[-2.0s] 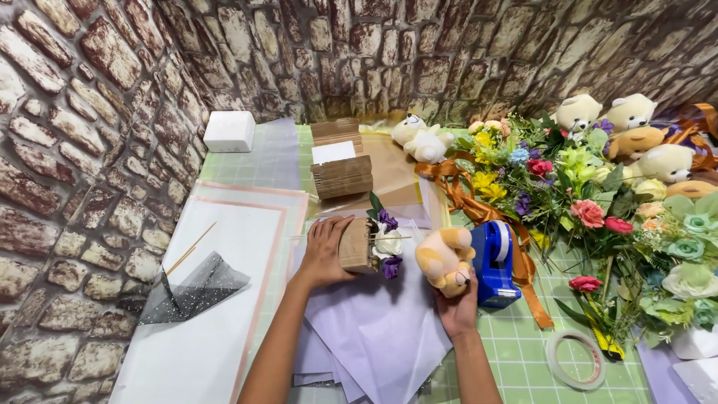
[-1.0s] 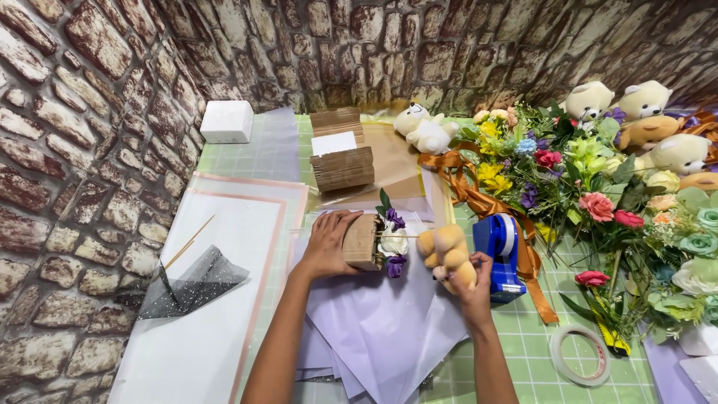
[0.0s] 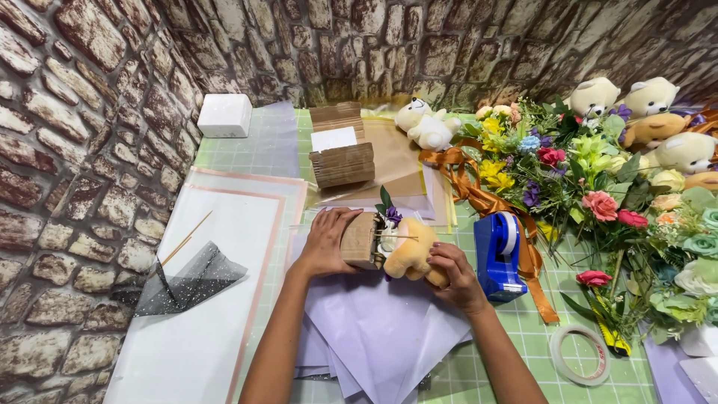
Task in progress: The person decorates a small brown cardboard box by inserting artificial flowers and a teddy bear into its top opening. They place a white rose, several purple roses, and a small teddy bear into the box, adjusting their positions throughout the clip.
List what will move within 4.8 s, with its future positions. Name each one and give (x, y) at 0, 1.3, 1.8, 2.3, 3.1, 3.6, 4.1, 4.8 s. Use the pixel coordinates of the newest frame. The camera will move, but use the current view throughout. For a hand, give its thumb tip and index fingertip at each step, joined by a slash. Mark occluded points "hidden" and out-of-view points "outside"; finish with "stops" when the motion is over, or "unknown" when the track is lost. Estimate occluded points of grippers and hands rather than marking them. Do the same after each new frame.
brown cardboard box with purple and white roses: (359, 239) (347, 248) (353, 254) (343, 253) (339, 254) (338, 258) (330, 258) (332, 257)
small tan teddy bear: (416, 254) (435, 254) (443, 261) (431, 251) (447, 241) (435, 242) (430, 237) (416, 239)
left hand: (358, 275)/(361, 213) (379, 254)/(379, 223) (376, 266)/(370, 220) (384, 273)/(393, 218) (383, 278)/(391, 241) (383, 270)/(394, 240) (371, 265)/(386, 241) (374, 267)/(388, 242)
right hand: (421, 272)/(428, 260) (437, 259)/(450, 241) (454, 260)/(463, 241) (426, 263)/(443, 246) (442, 243)/(451, 243) (438, 243)/(435, 244) (432, 236)/(436, 234) (397, 252)/(423, 238)

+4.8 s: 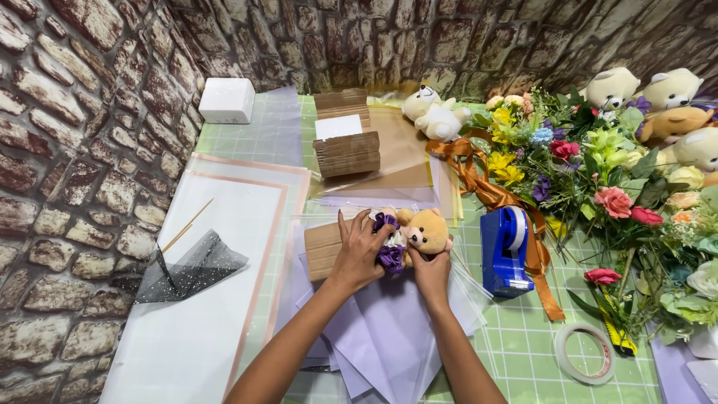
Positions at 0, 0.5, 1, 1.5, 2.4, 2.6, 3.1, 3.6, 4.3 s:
brown cardboard box with purple and white roses: (334, 249) (337, 249) (342, 250) (349, 244) (358, 240) stops
left hand: (377, 260)/(393, 236) (389, 276)/(404, 227) (361, 285)/(361, 215) (372, 279)/(372, 211) (379, 274)/(379, 212) (378, 274)/(379, 212) (381, 275)/(379, 213) (385, 273)/(385, 208) (386, 272)/(389, 209)
right hand: (401, 245)/(429, 231) (402, 243)/(422, 232) (402, 247)/(423, 237) (408, 238)/(415, 226) (421, 240)/(418, 253) (446, 236)/(456, 225) (432, 242)/(436, 227) (448, 242)/(452, 226) (416, 266)/(417, 249)

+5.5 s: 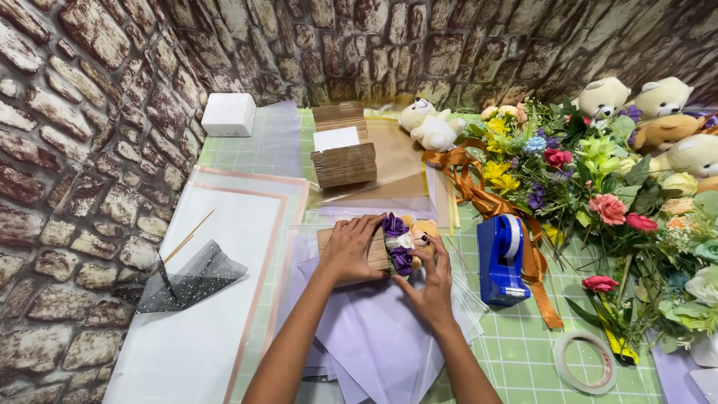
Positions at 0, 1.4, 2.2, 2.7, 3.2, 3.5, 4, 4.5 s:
left hand: (381, 279)/(384, 220) (388, 281)/(383, 217) (383, 280)/(380, 218) (360, 274)/(317, 231) (357, 275)/(317, 230) (355, 271)/(322, 234) stops
right hand: (393, 278)/(411, 255) (408, 218)/(407, 235) (397, 247)/(395, 231) (401, 249)/(399, 232) (402, 249)/(399, 231) (401, 249)/(400, 230) (387, 261)/(402, 232) (389, 261)/(406, 227)

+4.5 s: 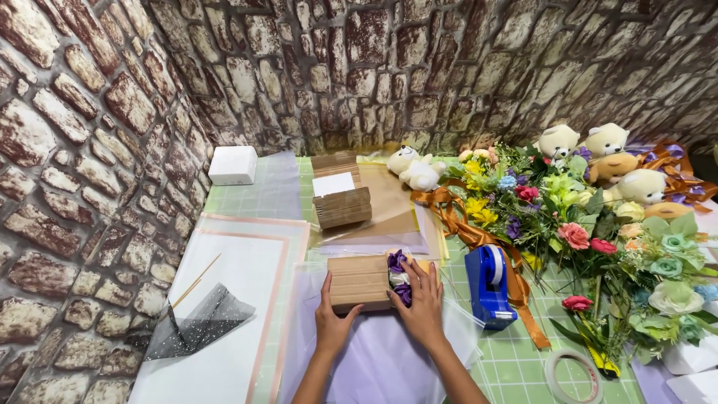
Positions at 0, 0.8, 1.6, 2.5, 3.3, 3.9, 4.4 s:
brown cardboard box with purple and white roses: (359, 282) (361, 281) (361, 280) (362, 280) (385, 278) (392, 278) (385, 300)
small tan teddy bear: (422, 267) (425, 276) (421, 269) (422, 270) (438, 255) (415, 224) (384, 235)
left hand: (362, 305)/(329, 273) (360, 305)/(333, 281) (358, 305)/(342, 279) (369, 288)/(356, 263) (370, 302)/(358, 288) (355, 289)/(347, 280) (383, 294)/(361, 271)
right hand: (389, 293)/(402, 262) (439, 275)/(442, 258) (416, 281)/(423, 259) (413, 286)/(430, 262) (393, 297)/(398, 297) (402, 297)/(414, 277) (386, 300)/(399, 273)

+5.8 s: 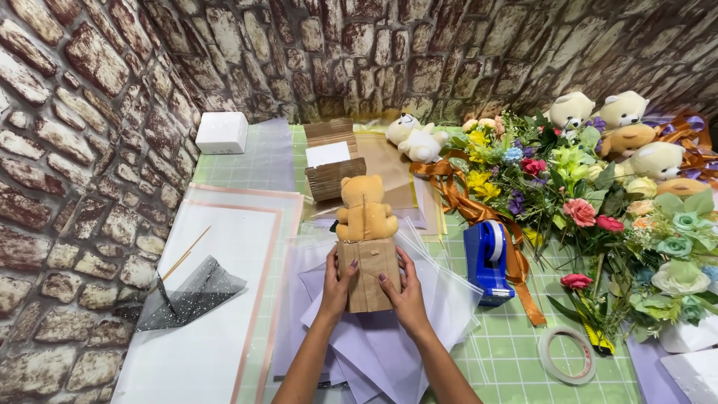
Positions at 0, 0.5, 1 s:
small tan teddy bear: (365, 209) (360, 219) (362, 225)
left hand: (354, 262)/(346, 245) (357, 251)/(334, 236) (365, 246)/(352, 242)

